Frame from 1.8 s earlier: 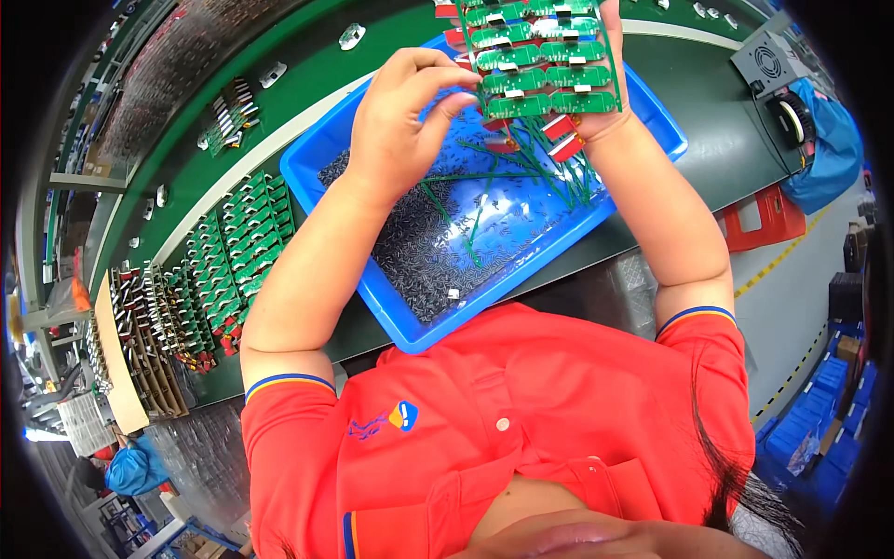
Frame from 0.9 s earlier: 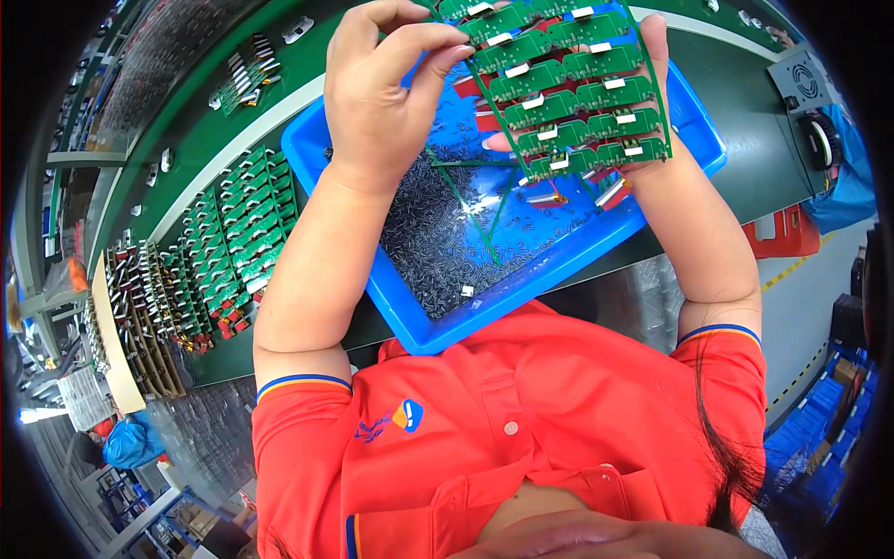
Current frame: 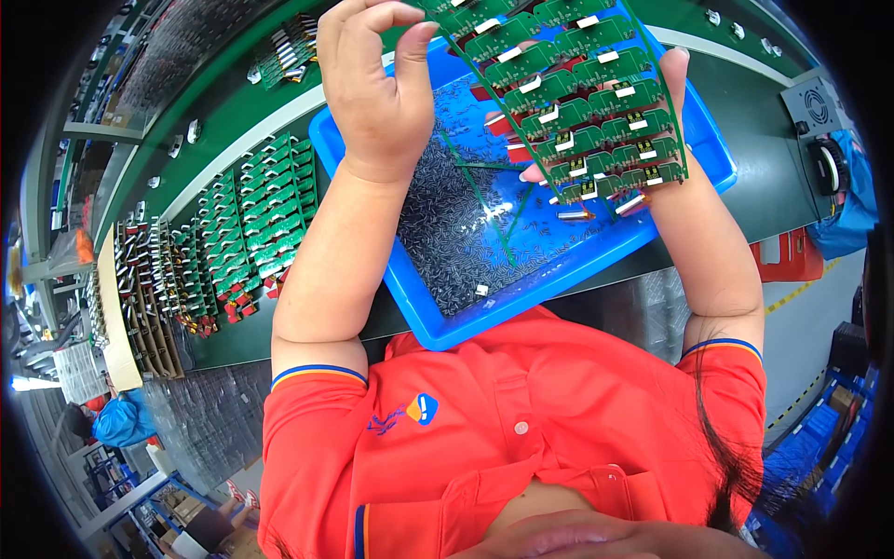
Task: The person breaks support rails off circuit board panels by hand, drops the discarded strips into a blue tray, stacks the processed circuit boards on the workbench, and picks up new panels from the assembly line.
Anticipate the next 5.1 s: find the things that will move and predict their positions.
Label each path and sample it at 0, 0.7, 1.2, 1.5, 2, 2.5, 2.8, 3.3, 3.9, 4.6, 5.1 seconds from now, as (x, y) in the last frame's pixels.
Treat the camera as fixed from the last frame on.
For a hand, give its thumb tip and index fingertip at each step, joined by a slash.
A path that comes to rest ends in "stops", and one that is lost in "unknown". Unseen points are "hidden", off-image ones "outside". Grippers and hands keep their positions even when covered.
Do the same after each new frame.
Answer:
green circuit board panel: (570, 81) (524, 85) (526, 83) (526, 83) (526, 85) (531, 83) (536, 84) (543, 86) (553, 82) (569, 86) (571, 89)
left hand: (432, 24)/(416, 27) (437, 27)/(428, 14) (427, 21)/(421, 15) (431, 26)/(425, 18) (438, 30)/(426, 19) (467, 34)/(457, 19) (462, 34)/(454, 24) (492, 44)/(484, 30) (518, 54)/(511, 43) (539, 71)/(532, 59) (524, 70)/(526, 59)
right hand: (694, 51)/(532, 39) (610, 61)/(491, 91) (614, 45)/(489, 80) (613, 49)/(493, 81) (617, 59)/(493, 84) (623, 68)/(499, 79) (626, 64)/(498, 77) (630, 61)/(494, 68) (648, 58)/(499, 65) (634, 51)/(504, 57) (640, 41)/(509, 40)

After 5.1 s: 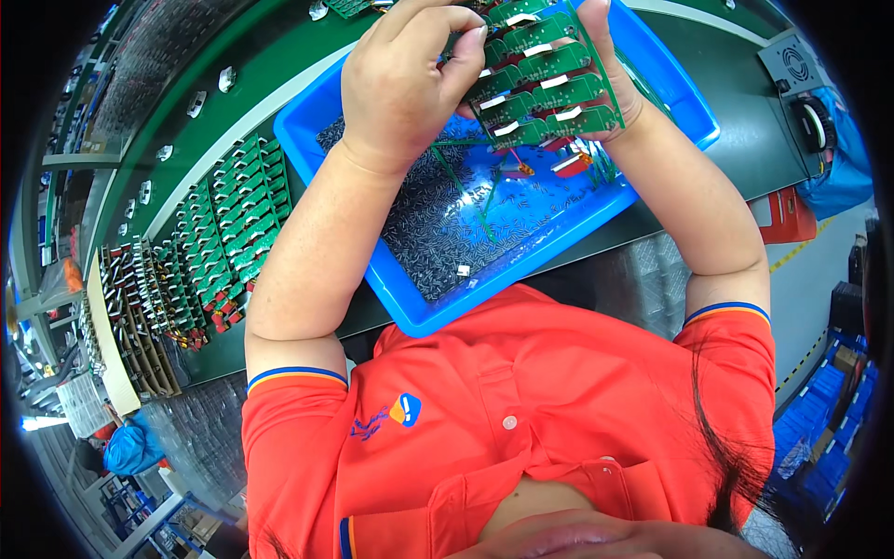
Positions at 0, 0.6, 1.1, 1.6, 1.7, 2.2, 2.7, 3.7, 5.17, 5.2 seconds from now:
green circuit board panel: (531, 50) (540, 44) (553, 38) (561, 35) (560, 33) (555, 29) (580, 31) (552, 35) (517, 31) (516, 31)
left hand: (478, 36)/(478, 24) (515, 44)/(512, 26) (527, 57)/(523, 41) (531, 59)/(530, 45) (541, 67)/(540, 52) (534, 57)/(527, 48) (569, 56)/(562, 43) outside outside outside
right hand: outside/(465, 12) outside/(472, 1) outside outside outside outside outside (599, 19)/outside (528, 38)/outside (525, 29)/outside

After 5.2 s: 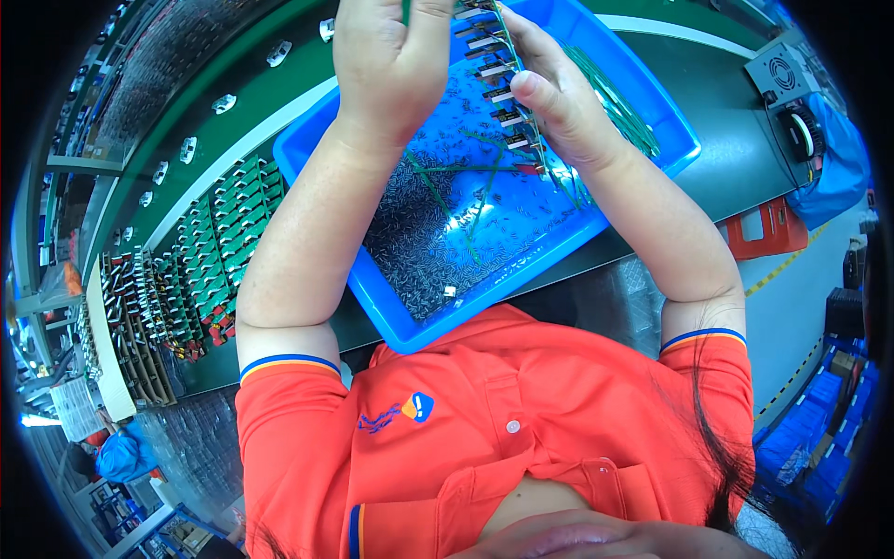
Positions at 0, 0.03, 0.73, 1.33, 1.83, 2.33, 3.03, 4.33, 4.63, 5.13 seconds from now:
green circuit board panel: (500, 63) (499, 63) (534, 62) (545, 38) (483, 117) (455, 130) (497, 141) (473, 173) (490, 140) (487, 155)
left hand: outside outside outside outside outside/(343, 23) (331, 99)/(354, 135) (433, 151)/(431, 189) (407, 190)/(407, 230) (440, 244)/(422, 275) (421, 248)/(426, 282)
right hand: (507, 71)/(478, 7) (505, 62)/(481, 7) (542, 89)/outside (641, 16)/outside (600, 73)/(480, 48) (567, 92)/(481, 82) (585, 100)/(506, 79) (556, 103)/(478, 96) (581, 95)/(510, 74) (562, 97)/(483, 86)

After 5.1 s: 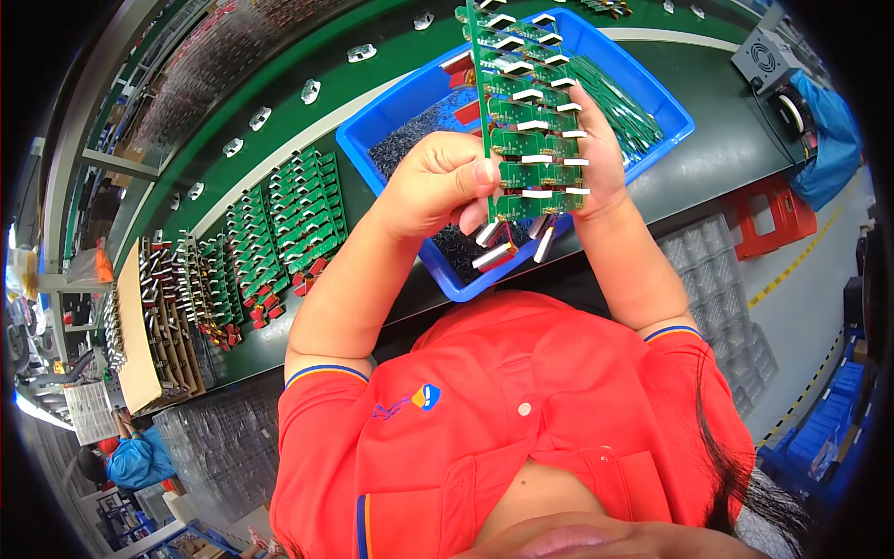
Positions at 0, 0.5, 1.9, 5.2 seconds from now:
green circuit board panel: (528, 115) (531, 104) (538, 102) outside
left hand: (491, 164)/(489, 206) (489, 138)/(480, 185) (495, 191)/(479, 221) (503, 61)/(499, 56)
right hand: (575, 82)/(519, 73) (590, 80)/(541, 65) (595, 83)/(531, 69) (742, 18)/(742, 7)

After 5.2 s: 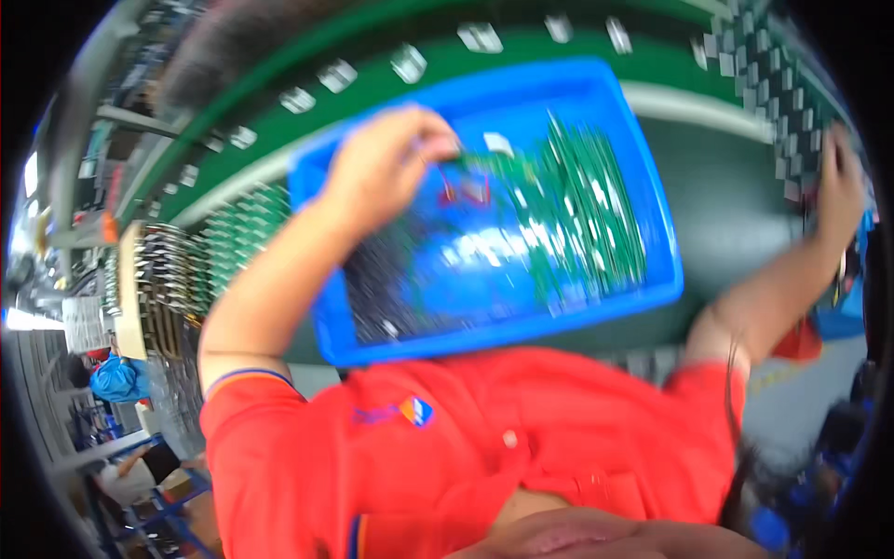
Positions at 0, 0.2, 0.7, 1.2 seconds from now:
green circuit board panel: (775, 91) (766, 154) (682, 100) (409, 174)
small single green circuit board: (489, 162) outside hidden hidden
left hand: (448, 150)/(445, 143) (283, 21)/(274, 14) unknown
right hand: (826, 140)/(832, 126) (820, 206)/(824, 192) (785, 215)/(783, 175) (472, 136)/(452, 108)

